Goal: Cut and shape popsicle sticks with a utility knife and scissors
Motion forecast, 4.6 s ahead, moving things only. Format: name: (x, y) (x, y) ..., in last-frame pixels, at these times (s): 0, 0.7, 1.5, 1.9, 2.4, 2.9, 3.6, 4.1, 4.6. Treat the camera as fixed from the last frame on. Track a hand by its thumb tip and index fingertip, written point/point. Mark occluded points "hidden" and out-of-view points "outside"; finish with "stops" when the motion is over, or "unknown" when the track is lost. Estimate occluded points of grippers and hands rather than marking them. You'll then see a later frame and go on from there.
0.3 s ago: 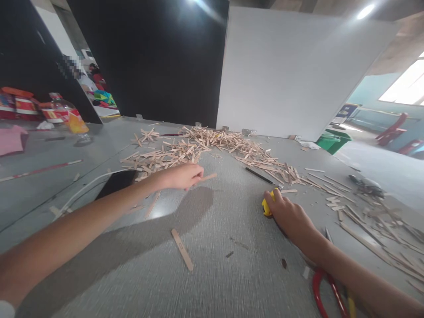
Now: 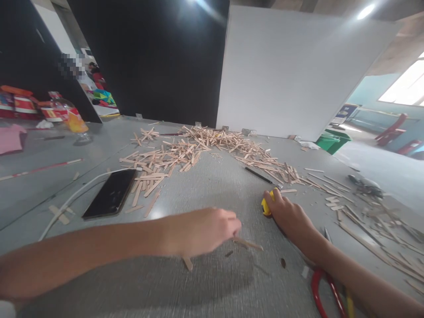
printed wooden popsicle stick: (187, 262) (187, 262) (187, 262) (187, 262) (187, 262) (187, 262) (187, 262) (187, 262) (219, 230)
wooden popsicle stick: (247, 243) (206, 179) (251, 186) (242, 183) (231, 178) (209, 161) (185, 199) (182, 186) (180, 174)
left hand: (226, 237)/(223, 249) (202, 189)/(201, 184) (246, 197)/(245, 189) unknown
right hand: (279, 204)/(268, 198) (278, 204)/(269, 199) (279, 204)/(270, 196) (280, 204)/(271, 195) (279, 204)/(271, 196) (279, 204)/(270, 195) (280, 205)/(270, 196) (280, 206)/(270, 197) (270, 203)/(264, 191)

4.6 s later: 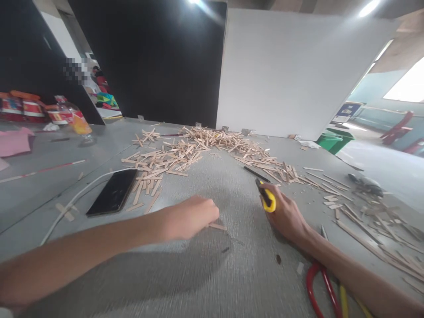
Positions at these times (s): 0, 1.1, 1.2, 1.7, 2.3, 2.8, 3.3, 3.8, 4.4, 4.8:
yellow utility knife: (266, 197) (283, 218) (284, 225) (281, 234) (282, 235) (282, 244) (284, 248) (284, 251) (282, 241) (283, 241)
printed wooden popsicle stick: (215, 226) (237, 235) stops
left hand: (198, 223)/(202, 232) (236, 259)/(241, 243) (236, 260)/(240, 242) (237, 260)/(242, 239) (236, 261)/(243, 237) (237, 273)/(251, 242) (234, 275)/(248, 244) (234, 275)/(248, 242) stops
right hand: (266, 201)/(261, 190) (242, 215)/(244, 220) (242, 218)/(241, 222) (240, 222)/(240, 228) (241, 221)/(240, 229) (241, 223)/(240, 235) (241, 224)/(241, 235) (242, 227)/(251, 242) (240, 221)/(240, 231) (241, 221)/(240, 230)

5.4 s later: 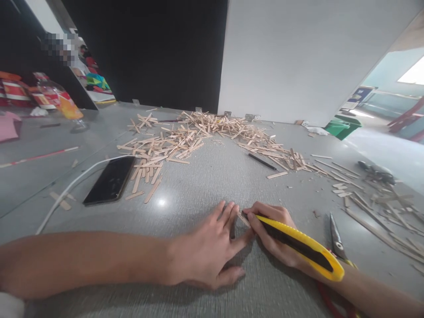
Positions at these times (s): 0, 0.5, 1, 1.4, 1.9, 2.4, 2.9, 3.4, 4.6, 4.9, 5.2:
yellow utility knife: (294, 239) (296, 242) (298, 237) (295, 229) (294, 228) (293, 227) (292, 227) (291, 227) (298, 239) (313, 251) (295, 234)
left hand: (247, 274)/(256, 224) (245, 273)/(253, 226) (245, 271)/(253, 224) (243, 273)/(255, 226) (244, 275)/(254, 227) (243, 275)/(254, 227) (244, 275)/(254, 227) (242, 276)/(258, 236) (241, 269)/(256, 238) (241, 268)/(259, 236) (241, 270)/(255, 236)
right hand: (248, 215)/(248, 225) (247, 218)/(253, 229) (248, 213)/(257, 230) (249, 209)/(248, 220) (247, 209)/(245, 218) (248, 209)/(245, 218) (248, 210)/(245, 219) (246, 210)/(253, 224) (249, 214)/(253, 227) (257, 215)/(252, 220) (247, 213)/(243, 219)

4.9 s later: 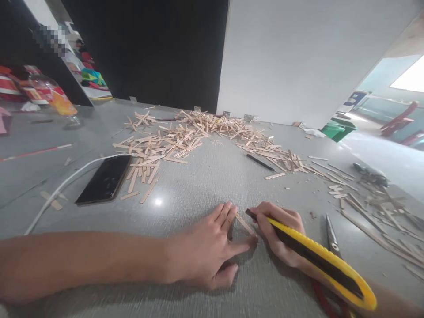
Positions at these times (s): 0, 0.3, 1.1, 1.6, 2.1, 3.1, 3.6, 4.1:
yellow utility knife: (310, 252) (292, 235) (291, 233) stops
right hand: (254, 216)/(250, 221) (245, 214)/(241, 220) stops

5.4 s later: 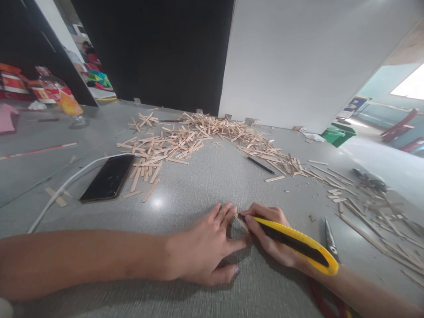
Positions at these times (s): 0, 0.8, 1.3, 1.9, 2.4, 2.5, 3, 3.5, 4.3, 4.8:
yellow utility knife: (291, 239) (293, 244) (297, 242) (291, 233) (290, 231) (289, 231) (272, 217) (280, 198) (290, 223) (286, 221)
printed wooden popsicle stick: (242, 223) (242, 224) (242, 224) (243, 224) (242, 224) (242, 224) (234, 228) (240, 199) (252, 195) (250, 198)
left hand: (239, 271)/(252, 235) (240, 269)/(252, 234) (239, 271)/(252, 236) (238, 273)/(255, 234) (239, 272)/(256, 234) (239, 272)/(256, 232) (209, 235)/(219, 231) (228, 206)/(239, 206) (243, 211)/(261, 198) (235, 212)/(257, 205)
right hand: (245, 216)/(250, 230) (246, 219)/(249, 231) (247, 219)/(255, 235) (247, 214)/(246, 224) (246, 214)/(245, 223) (245, 213)/(245, 224) (262, 196)/(261, 180) (270, 182)/(275, 166) (312, 261)/(296, 219) (307, 260)/(291, 219)

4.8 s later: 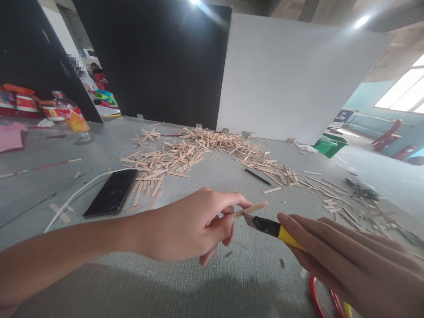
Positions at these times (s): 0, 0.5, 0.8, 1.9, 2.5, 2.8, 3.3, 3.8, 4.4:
yellow utility knife: (282, 232) (266, 240) (258, 244) (253, 254) (259, 248) (259, 247) (253, 243) (250, 243) (275, 221)
printed wooden popsicle stick: (248, 210) (245, 232) (238, 246) (238, 246) (238, 248) (239, 247) (235, 243) (235, 244) (248, 194)
left hand: (234, 224)/(254, 217) (232, 248)/(248, 240) (229, 261)/(244, 260) (231, 271)/(243, 253) (236, 249)/(227, 251) (235, 252)/(225, 252) (236, 250)/(224, 252) (237, 252)/(223, 253) (223, 208)/(233, 211)

